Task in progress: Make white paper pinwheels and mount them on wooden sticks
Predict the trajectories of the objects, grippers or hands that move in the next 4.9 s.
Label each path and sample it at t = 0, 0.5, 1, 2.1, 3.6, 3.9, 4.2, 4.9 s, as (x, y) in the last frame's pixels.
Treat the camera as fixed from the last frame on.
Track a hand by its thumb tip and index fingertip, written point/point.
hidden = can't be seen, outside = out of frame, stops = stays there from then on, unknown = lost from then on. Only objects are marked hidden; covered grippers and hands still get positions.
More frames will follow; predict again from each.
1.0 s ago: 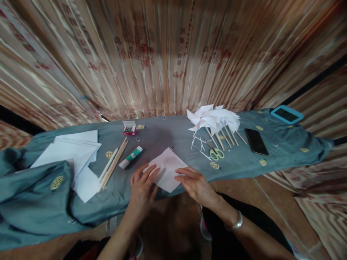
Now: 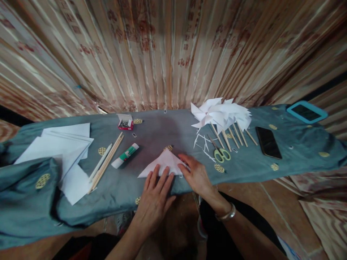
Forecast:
left hand: (171, 192)/(174, 175) (172, 192)/(172, 174) (173, 192)/(172, 173) (171, 193)/(172, 174) (173, 193)/(173, 175) (172, 193)/(171, 175) (158, 196)/(157, 176) (141, 190)/(142, 179)
right hand: (180, 164)/(177, 156) (179, 164)/(176, 157) (179, 163)/(176, 156) (181, 179)/(173, 172) (189, 184)/(180, 176) (181, 184)/(171, 177) (188, 183)/(179, 177) (204, 169)/(195, 166)

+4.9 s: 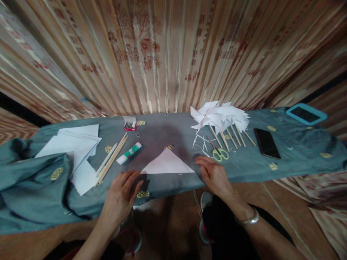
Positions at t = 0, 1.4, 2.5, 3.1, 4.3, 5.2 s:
white square paper sheet: (168, 163) (177, 169) (169, 169) (167, 170) (162, 164) (163, 164)
green-handled scissors: (218, 151) (217, 148) (197, 156) (192, 158) (195, 167) (194, 174)
left hand: (143, 182)/(143, 174) (175, 154)/(171, 154) (170, 155)/(163, 148) (171, 156)/(165, 148) (170, 160)/(163, 154) (171, 161)/(164, 154)
right hand: (201, 166)/(194, 164) (214, 148)/(213, 146) (200, 159)/(196, 155) (195, 160)/(190, 155) (194, 168)/(186, 168) (192, 180)/(187, 176)

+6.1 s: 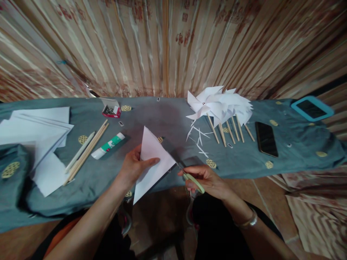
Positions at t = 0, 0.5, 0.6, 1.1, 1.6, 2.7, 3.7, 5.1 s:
white square paper sheet: (152, 160) (159, 158) (160, 158) (165, 162) (167, 165) stops
green-handled scissors: (187, 175) (192, 173) (192, 172) (195, 171) (191, 172) (190, 172) (192, 174) (192, 174)
left hand: (161, 159)/(154, 149) (167, 158)/(161, 148) (169, 157)/(162, 148) (174, 163)/(167, 152) (177, 166)/(170, 154) (175, 159)/(170, 154) (177, 161)/(173, 155) (176, 161)/(170, 158)
right hand: (183, 184)/(178, 177) (189, 180)/(184, 177) (190, 180)/(184, 177) (193, 179)/(187, 174) (186, 179)/(184, 180) (185, 179)/(184, 180) (185, 182)/(186, 182) (183, 178)/(178, 176)

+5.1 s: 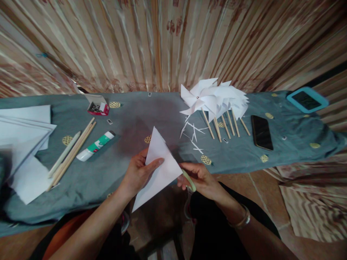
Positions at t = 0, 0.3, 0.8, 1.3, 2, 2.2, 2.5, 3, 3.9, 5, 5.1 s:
white square paper sheet: (158, 168) (158, 168) (159, 171) (162, 176) (163, 180) (163, 180) (163, 181) (165, 184) (166, 186) (121, 163) (116, 164)
green-handled scissors: (184, 173) (184, 174) (186, 176) (186, 174) (185, 171) (185, 171) (185, 171) (185, 171) (186, 170) (198, 136) (200, 135)
left hand: (167, 160)/(162, 157) (167, 160)/(163, 156) (170, 163)/(166, 158) (172, 166)/(169, 162) (174, 170)/(172, 166) (175, 170)/(172, 167) (175, 171)/(173, 167) (176, 174)/(175, 169) (178, 175)/(178, 170) (121, 163)/(118, 150) (114, 164)/(111, 149)
right hand: (175, 178)/(170, 176) (174, 181)/(172, 179) (175, 181)/(171, 175) (176, 179)/(171, 173) (177, 175)/(172, 173) (177, 175)/(171, 173) (178, 173)/(173, 174) (177, 173)/(173, 173) (177, 173)/(175, 174) (199, 138)/(202, 135) (203, 135)/(203, 134)

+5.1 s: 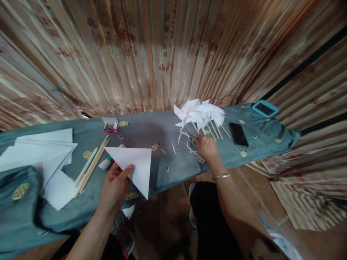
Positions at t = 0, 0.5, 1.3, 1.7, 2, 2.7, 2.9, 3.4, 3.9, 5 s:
white square paper sheet: (136, 165) (133, 165) (138, 161) (145, 164) (147, 162) (152, 160) (147, 159) (149, 161) (156, 161) (159, 161)
left hand: (137, 163)/(131, 155) (133, 166)/(127, 154) (138, 162)/(132, 153) (145, 159)/(142, 152) (150, 158)/(143, 151) (153, 156)/(146, 149) (149, 154)/(142, 147) (148, 156)/(141, 149) (153, 155)/(149, 149) (151, 176)/(154, 177)
right hand: (196, 140)/(196, 140) (197, 137)/(196, 138) (191, 140)/(186, 135) (157, 159)/(154, 157) (159, 159)/(156, 157) (167, 154)/(162, 150) (169, 148)/(170, 145) (188, 136)/(187, 132) (164, 160)/(162, 150) (176, 161)/(167, 153)

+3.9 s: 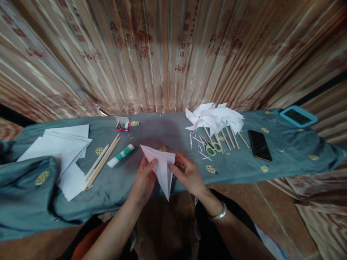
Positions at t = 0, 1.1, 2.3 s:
left hand: (159, 160)/(156, 152) (155, 181)/(159, 183) (152, 178)/(152, 166)
right hand: (170, 166)/(169, 154) (183, 168)/(174, 158) (173, 164)/(172, 167)

